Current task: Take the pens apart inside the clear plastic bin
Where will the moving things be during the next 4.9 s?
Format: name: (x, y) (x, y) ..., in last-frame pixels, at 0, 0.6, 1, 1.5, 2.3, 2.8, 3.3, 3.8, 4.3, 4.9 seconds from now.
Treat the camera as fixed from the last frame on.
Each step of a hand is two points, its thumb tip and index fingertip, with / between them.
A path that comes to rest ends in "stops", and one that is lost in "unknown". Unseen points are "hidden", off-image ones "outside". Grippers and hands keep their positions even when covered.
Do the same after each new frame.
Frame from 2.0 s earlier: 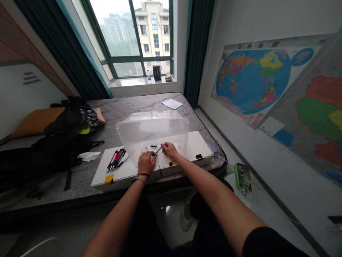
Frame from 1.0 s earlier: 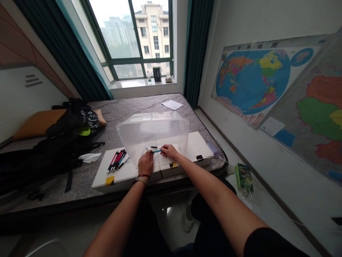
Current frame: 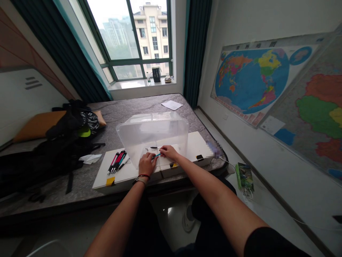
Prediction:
teal pen: (157, 156) (154, 154) (152, 153) (152, 154) (149, 150) stops
thin white pen refill: hidden (158, 153) (163, 147) (160, 148) hidden hidden hidden hidden hidden hidden
left hand: (157, 157)/(156, 156) (151, 158)/(155, 153) (150, 158)/(153, 153) (150, 159)/(153, 156) (158, 159)/(159, 155) (156, 158)/(157, 153) (155, 158)/(156, 155) (156, 158)/(158, 153) (155, 158)/(157, 155) (145, 161)/(148, 157)

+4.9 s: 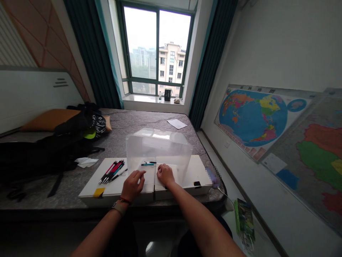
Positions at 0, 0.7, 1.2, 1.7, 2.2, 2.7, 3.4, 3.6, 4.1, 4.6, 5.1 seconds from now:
black-grip pen: (119, 174) (121, 173) (122, 172) (146, 173) (156, 168) stops
left hand: (142, 177)/(146, 173) (126, 173)/(128, 169) (123, 174)/(126, 171) (146, 177)/(148, 171) (155, 171)/(157, 169) stops
right hand: (160, 171)/(159, 170) (159, 170)/(158, 169) (159, 168)/(159, 169) (160, 163)/(160, 169) stops

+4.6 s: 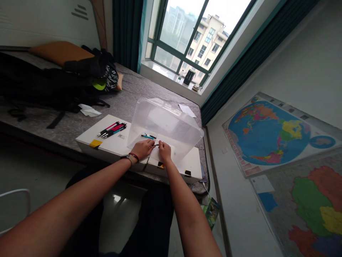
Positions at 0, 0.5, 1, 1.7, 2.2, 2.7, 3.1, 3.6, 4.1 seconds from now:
right hand: (161, 141)/(158, 147) (160, 140)/(158, 149) (161, 141)/(159, 147) (161, 141)/(160, 147) (161, 141)/(159, 146) (161, 141)/(159, 147) (162, 141)/(160, 147) (161, 141)/(159, 143) (156, 135)/(154, 133)

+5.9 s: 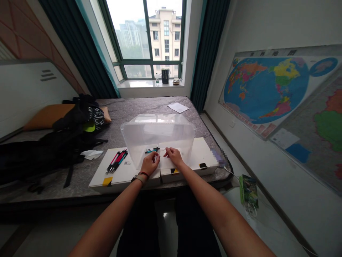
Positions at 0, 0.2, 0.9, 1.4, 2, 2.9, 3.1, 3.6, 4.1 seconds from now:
black-grip pen: (157, 151) (156, 150) (150, 142) (146, 138) (158, 144) (168, 156) (162, 151) (159, 156) (161, 157)
left hand: (159, 157)/(159, 155) (158, 155)/(157, 154) (152, 145)/(150, 145) (149, 141)/(147, 140) (157, 151)/(159, 148) (170, 167)/(170, 163) (160, 166)/(161, 162) (155, 160)/(158, 155) (159, 160)/(159, 157)
right hand: (166, 148)/(165, 155) (166, 148)/(166, 155) (160, 153)/(160, 155) (147, 171)/(145, 171) (142, 180)/(143, 179) (139, 189)/(132, 186) (141, 187)/(133, 184) (169, 146)/(169, 155) (164, 151)/(167, 159)

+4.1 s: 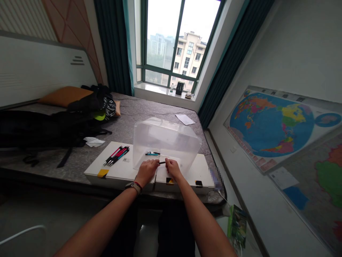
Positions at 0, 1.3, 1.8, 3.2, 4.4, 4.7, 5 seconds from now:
right hand: (166, 158)/(166, 167) (165, 160)/(165, 165) (165, 161)/(164, 163) (166, 159)/(166, 166) (166, 156)/(167, 155) (156, 147)/(157, 144) (167, 156)/(166, 158)

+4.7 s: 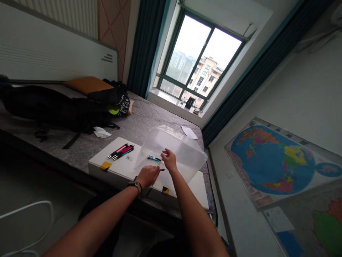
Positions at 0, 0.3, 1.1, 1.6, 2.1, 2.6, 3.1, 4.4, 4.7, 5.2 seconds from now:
black-grip pen: (161, 170) (161, 169) (162, 171) (163, 171) (163, 171) (163, 171) (164, 171) (165, 171) (165, 170) (172, 168)
right hand: (162, 154)/(163, 151) (170, 165)/(168, 167) (167, 170)/(167, 172) (167, 170)/(166, 173) (167, 170)/(166, 173) (167, 170)/(167, 174) (168, 170)/(167, 173) (169, 169)/(169, 171) (170, 169)/(169, 171) (175, 167)/(175, 168)

